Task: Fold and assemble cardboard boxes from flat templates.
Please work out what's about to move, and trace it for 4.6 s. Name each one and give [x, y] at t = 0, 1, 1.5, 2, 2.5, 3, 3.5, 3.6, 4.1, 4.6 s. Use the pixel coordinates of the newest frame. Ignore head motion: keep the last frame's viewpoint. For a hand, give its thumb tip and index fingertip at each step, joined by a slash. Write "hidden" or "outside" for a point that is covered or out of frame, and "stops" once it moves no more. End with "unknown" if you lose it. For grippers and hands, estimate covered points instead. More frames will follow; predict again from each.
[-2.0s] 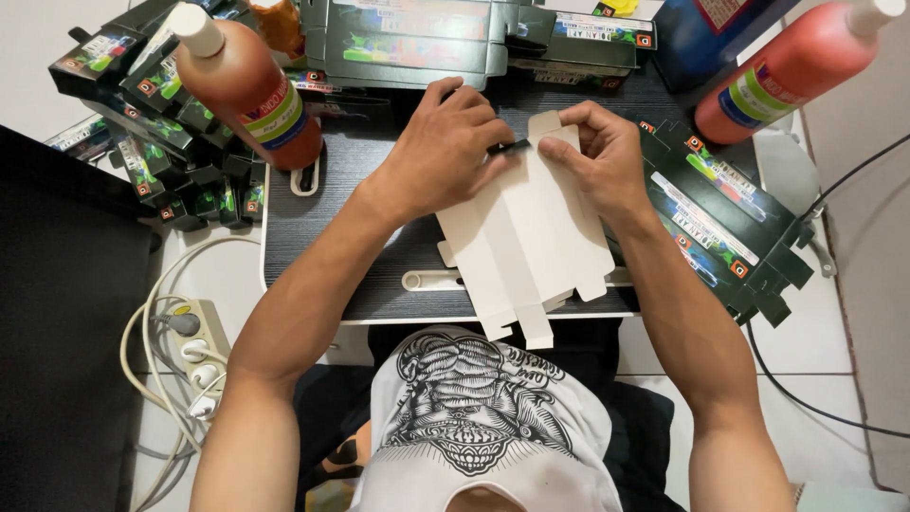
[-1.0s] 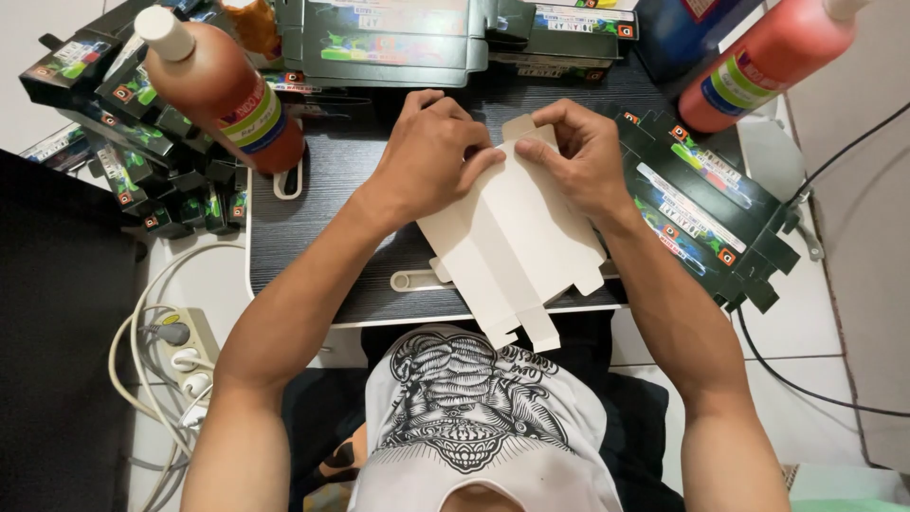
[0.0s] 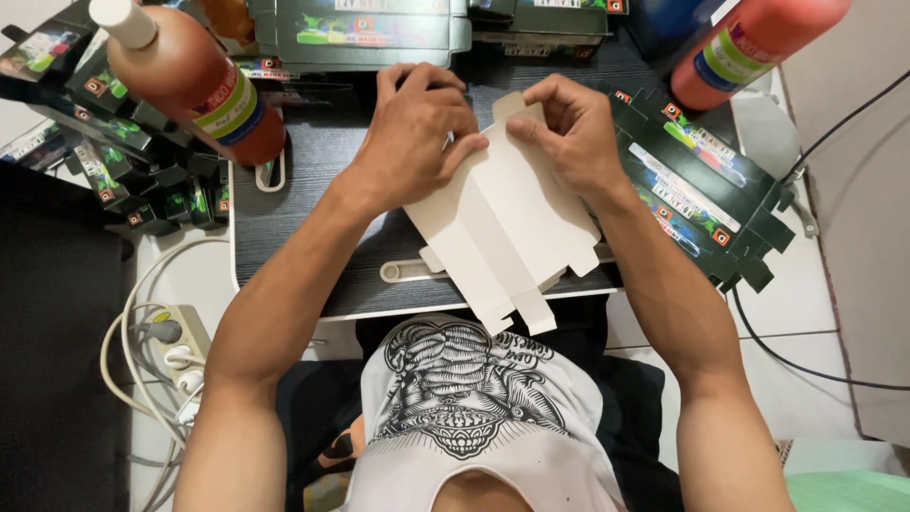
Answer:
cardboard box template, white inside and dark green printed outside: [502, 213] [503, 194] [502, 197] [503, 204] [499, 202] [503, 210] [503, 218] [502, 219] [499, 222] [503, 211]
left hand: [487, 144]/[469, 142] [472, 116]/[470, 96] [482, 99]/[458, 129] [485, 133]/[465, 119] [486, 143]/[475, 113] [469, 101]/[444, 26] [483, 140]/[473, 143] [481, 141]/[468, 149] [474, 156]/[459, 160] [481, 133]/[460, 129]
right hand: [507, 123]/[527, 108] [527, 107]/[558, 82] [523, 108]/[552, 92] [518, 115]/[543, 97] [517, 114]/[542, 94] [523, 109]/[549, 82] [511, 125]/[534, 100] [508, 126]/[530, 102] [503, 135]/[524, 110] [516, 120]/[539, 97]

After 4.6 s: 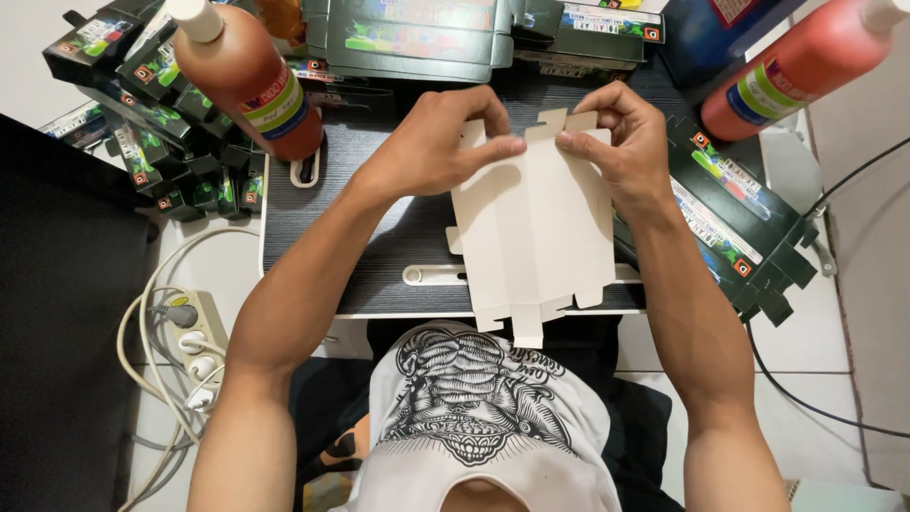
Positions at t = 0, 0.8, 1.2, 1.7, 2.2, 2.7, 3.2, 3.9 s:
cardboard box template, white inside and dark green printed outside: [535, 225] [537, 211] [539, 218] [539, 213] [536, 211] [533, 210] [538, 214] [539, 243]
left hand: [522, 148]/[501, 142] [522, 121]/[527, 81] [532, 123]/[538, 103] [536, 130]/[540, 118] [530, 129]/[531, 113] [530, 125]/[519, 127] [516, 99]/[504, 73] [512, 114]/[514, 110]
right hand: [555, 137]/[579, 118] [565, 129]/[587, 111] [549, 134]/[580, 121] [557, 126]/[585, 116] [556, 126]/[583, 119] [559, 124]/[586, 117] [561, 133]/[576, 107] [545, 151]/[560, 132]

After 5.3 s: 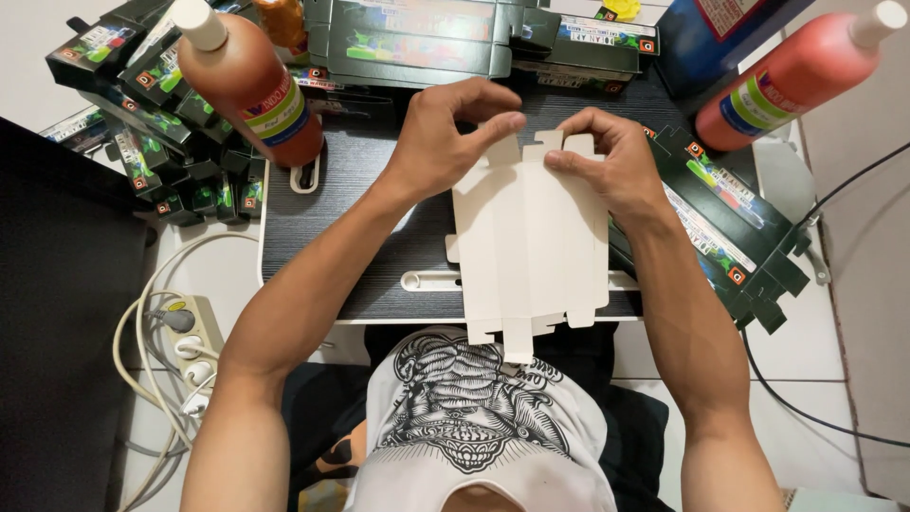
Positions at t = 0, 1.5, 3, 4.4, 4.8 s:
cardboard box template, white inside and dark green printed outside: [532, 239] [547, 240] [551, 237] [538, 208] [526, 188]
left hand: [526, 125]/[519, 109] [524, 163]/[518, 158] [529, 152]/[481, 175] [534, 129]/[532, 99] [506, 108]/[528, 87]
right hand: [545, 156]/[563, 141] [549, 140]/[573, 148] [560, 136]/[575, 140] [582, 116]/[602, 121] [587, 89]/[616, 51]

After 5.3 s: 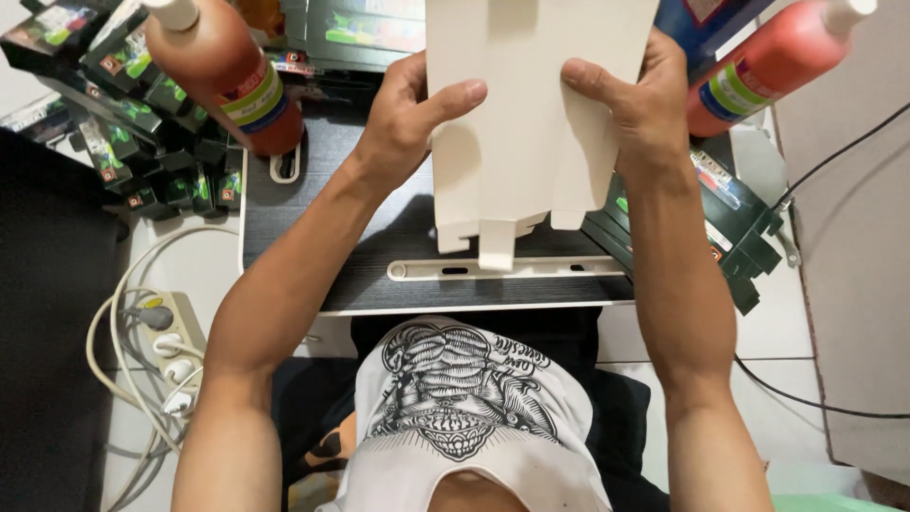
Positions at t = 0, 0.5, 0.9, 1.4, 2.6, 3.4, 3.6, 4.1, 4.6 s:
cardboard box template, white inside and dark green printed outside: [529, 100] [514, 122] [485, 136] [455, 136] [423, 172] [506, 106] [491, 119] [518, 134] [528, 141]
left hand: [482, 86]/[493, 82] [530, 114]/[517, 83] [513, 116]/[509, 51] [454, 82]/[469, 71] [342, 53]/[406, 114] [517, 109]/[498, 58] [513, 103]/[488, 73] [503, 117]/[476, 105] [511, 118]/[473, 22]
right hand: [563, 74]/[582, 43] [525, 99]/[531, 52] [510, 160]/[521, 46] [472, 138]/[455, 169] [454, 164]/[422, 244] [538, 103]/[492, 148] [547, 99]/[508, 114] [552, 86]/[572, 41] [546, 92]/[568, 32]

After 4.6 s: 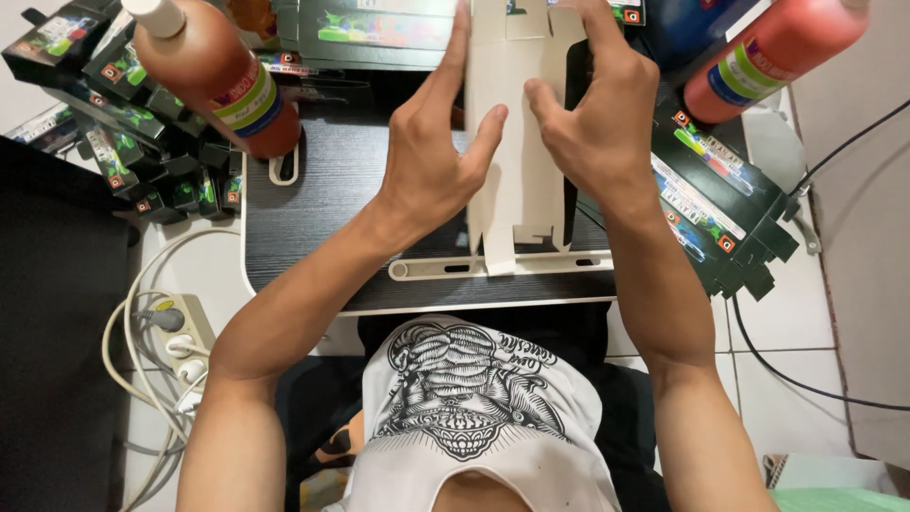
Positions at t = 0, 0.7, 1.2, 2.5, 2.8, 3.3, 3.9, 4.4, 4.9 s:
cardboard box template, white inside and dark green printed outside: [520, 131] [550, 124] [548, 124] [556, 156] [564, 179] [571, 190] [566, 182] [586, 189] [570, 195]
left hand: [503, 108]/[457, 10] [530, 142]/[499, 45] [521, 147]/[520, 67] [535, 195]/[523, 133] [555, 217]/[546, 167] [563, 225]/[563, 172] [555, 197]/[561, 188] [556, 213]/[553, 184] [555, 217]/[552, 202]
right hand: [537, 79]/[557, 15] [523, 41]/[579, 19] [535, 32]/[569, 23] [615, 146]/[615, 169] [641, 202]/[608, 212] [611, 229]/[576, 217] [627, 197]/[582, 206] [643, 199]/[603, 218] [638, 176]/[598, 203]

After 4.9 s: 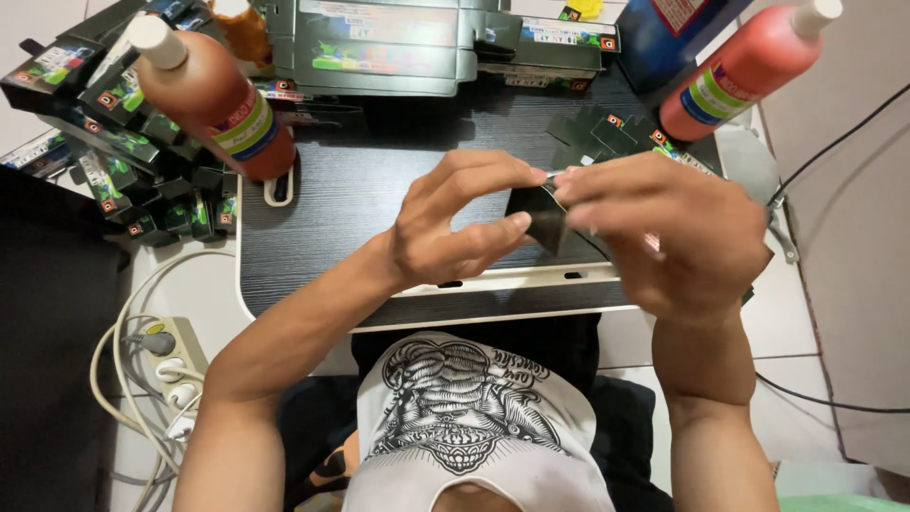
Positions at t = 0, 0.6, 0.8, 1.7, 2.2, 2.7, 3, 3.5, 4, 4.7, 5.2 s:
cardboard box template, white inside and dark green printed outside: [543, 210] [541, 152] [559, 101] [572, 78] [578, 77] [510, 55] [485, 56] [505, 56] [511, 65] [528, 60] [609, 93]
left hand: [531, 231]/[527, 218] [527, 190]/[504, 177] [512, 157]/[487, 152] [487, 136]/[456, 114] [497, 150]/[468, 120] [485, 137]/[456, 126] [485, 133]/[467, 125] [486, 132]/[466, 129] [486, 134]/[473, 135] [493, 140]/[477, 146] [532, 202]/[502, 196]
right hand: [602, 192]/[569, 217] [522, 111]/[526, 116] [549, 95]/[591, 46] [630, 68]/[596, 36] [665, 71]/[570, 31] [477, 116]/[503, 83] [483, 104]/[471, 66] [487, 122]/[494, 118] [503, 121]/[492, 115] [493, 124]/[490, 128] [670, 8]/[623, 15]

